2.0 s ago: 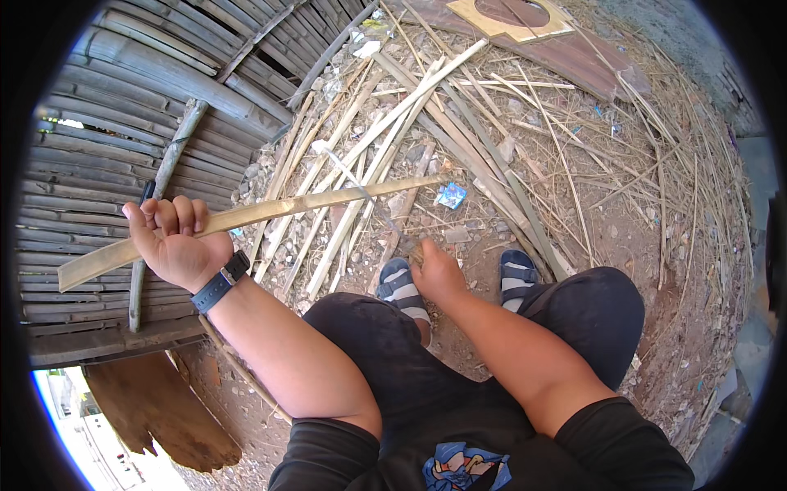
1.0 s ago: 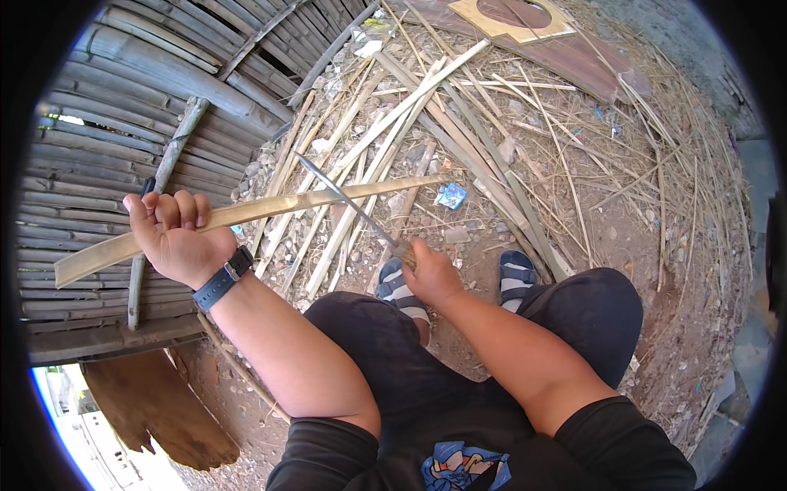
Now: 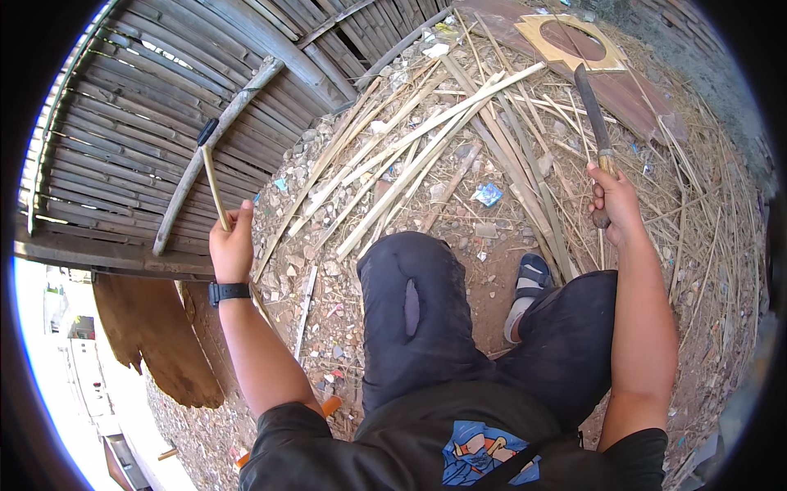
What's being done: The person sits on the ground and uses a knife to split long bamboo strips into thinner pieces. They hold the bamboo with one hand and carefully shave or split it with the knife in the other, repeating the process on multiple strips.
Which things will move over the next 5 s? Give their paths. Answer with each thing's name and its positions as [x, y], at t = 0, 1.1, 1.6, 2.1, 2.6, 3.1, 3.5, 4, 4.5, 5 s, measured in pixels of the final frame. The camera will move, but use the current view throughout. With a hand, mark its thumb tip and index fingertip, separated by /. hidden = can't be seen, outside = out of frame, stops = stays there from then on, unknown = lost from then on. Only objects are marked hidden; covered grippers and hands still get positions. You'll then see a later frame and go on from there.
machete knife: [599, 135] [571, 118] [573, 117] [565, 117] [562, 120] [562, 114] [563, 114] [562, 118] [572, 114] [576, 120]
shaved bamboo strip: [225, 221] [225, 201] [267, 265] stops
thin bamboo strip: [375, 176] [375, 176] [375, 176] [377, 176] [380, 178] [378, 181] [360, 220] [272, 298] [251, 289] [251, 289]
wide pale bamboo strip: [440, 117] [440, 117] [440, 117] [440, 117] [440, 117] [440, 117] [440, 117] [440, 117] [463, 156] [477, 150]
left hand: [245, 205]/[247, 221] [238, 201]/[217, 198] [336, 264]/[314, 252] [334, 252]/[322, 241] [348, 260]/[343, 259] [343, 256]/[341, 273] [321, 310]/[324, 324] [284, 374]/[284, 380] [402, 210]/[399, 205] [429, 206]/[425, 185]
right hand: [588, 167]/[596, 175] [576, 149]/[580, 156] [579, 148]/[582, 158] [572, 149]/[577, 160] [563, 151]/[573, 160] [564, 149]/[573, 158] [565, 148]/[574, 158] [561, 149]/[570, 159] [570, 148]/[580, 157] [575, 154]/[585, 163]

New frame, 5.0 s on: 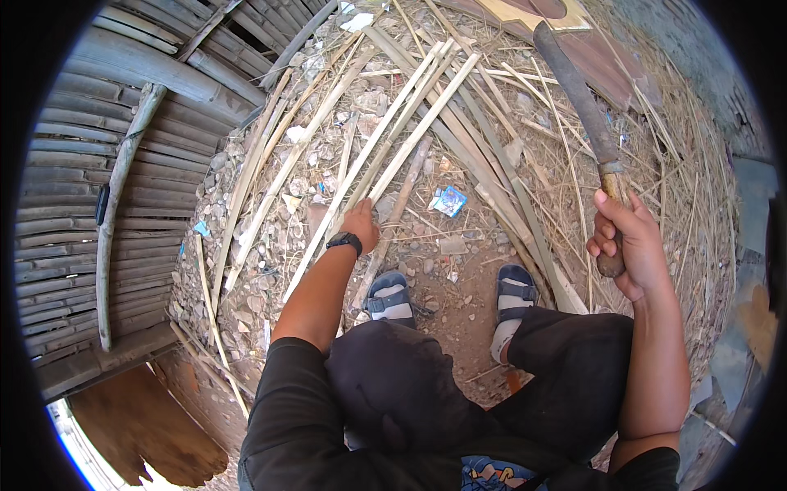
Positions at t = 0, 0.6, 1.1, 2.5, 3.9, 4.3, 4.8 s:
machete knife: [598, 133] [591, 126] [664, 136] [570, 141] [395, 212] [275, 246] [268, 235]
wide pale bamboo strip: [418, 133] [410, 188] [296, 52] [122, 284] [185, 268] stops
left hand: [376, 225]/[365, 198] [366, 219]/[362, 212] [319, 41]/[313, 11] unknown
right hand: [600, 192]/[604, 194] [593, 191]/[595, 190] [643, 194]/[641, 199] [569, 239]/[566, 214] [404, 276]/[413, 259] [365, 293]/[372, 272] [347, 299]/[353, 274]

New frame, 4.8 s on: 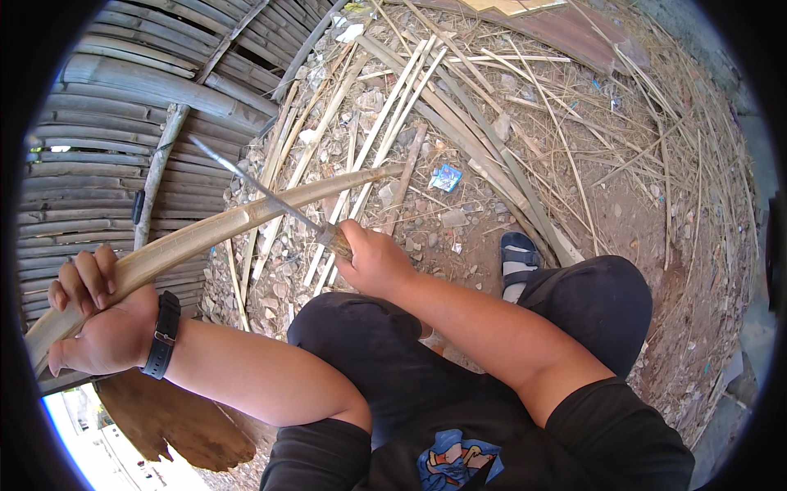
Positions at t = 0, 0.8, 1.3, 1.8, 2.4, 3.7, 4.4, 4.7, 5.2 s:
machete knife: [280, 204] [401, 191] [401, 193] [403, 197] [404, 197] [403, 192] [408, 202] [409, 212] [415, 211]
left hand: [53, 374]/[67, 300] [53, 364]/[71, 292] [50, 358]/[69, 285] [49, 361]/[68, 287] [49, 355]/[68, 285] [49, 369]/[63, 286] [48, 363]/[63, 287] stops
right hand: [348, 255]/[352, 233] [420, 245]/[426, 231] [424, 248]/[431, 232] [416, 250]/[424, 234] [422, 250]/[431, 237] [415, 248]/[425, 234] [422, 251]/[433, 238] [429, 262]/[439, 249] [440, 264]/[449, 250]

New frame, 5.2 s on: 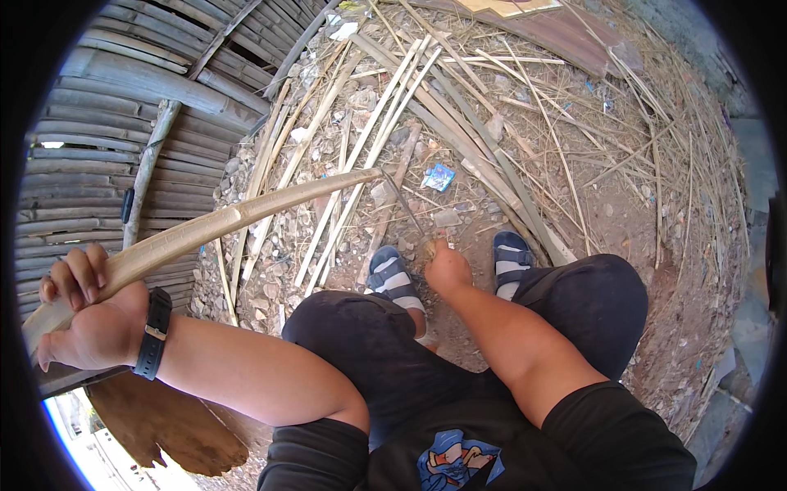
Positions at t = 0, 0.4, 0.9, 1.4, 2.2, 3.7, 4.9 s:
machete knife: [407, 211] [404, 216] [414, 215] [412, 211] [356, 194] [404, 217] [385, 201]
wide pale bamboo strip: [202, 228] [202, 227] [201, 228] [201, 226] [206, 253] [208, 248] [203, 247]
right hand: [433, 263]/[441, 250] [440, 266]/[445, 255] [441, 261]/[449, 249] [438, 257]/[444, 245] [395, 250]/[403, 232] [414, 257]/[424, 245] [404, 251]/[413, 239]

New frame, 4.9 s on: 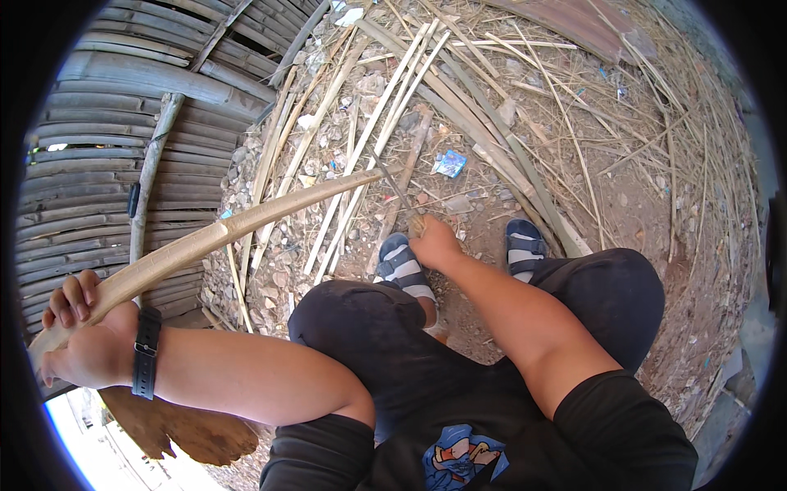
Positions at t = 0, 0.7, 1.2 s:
machete knife: [395, 188] [320, 189] [267, 204]
right hand: [414, 239]/[423, 226] [364, 244]/[376, 228] [328, 257]/[335, 236]

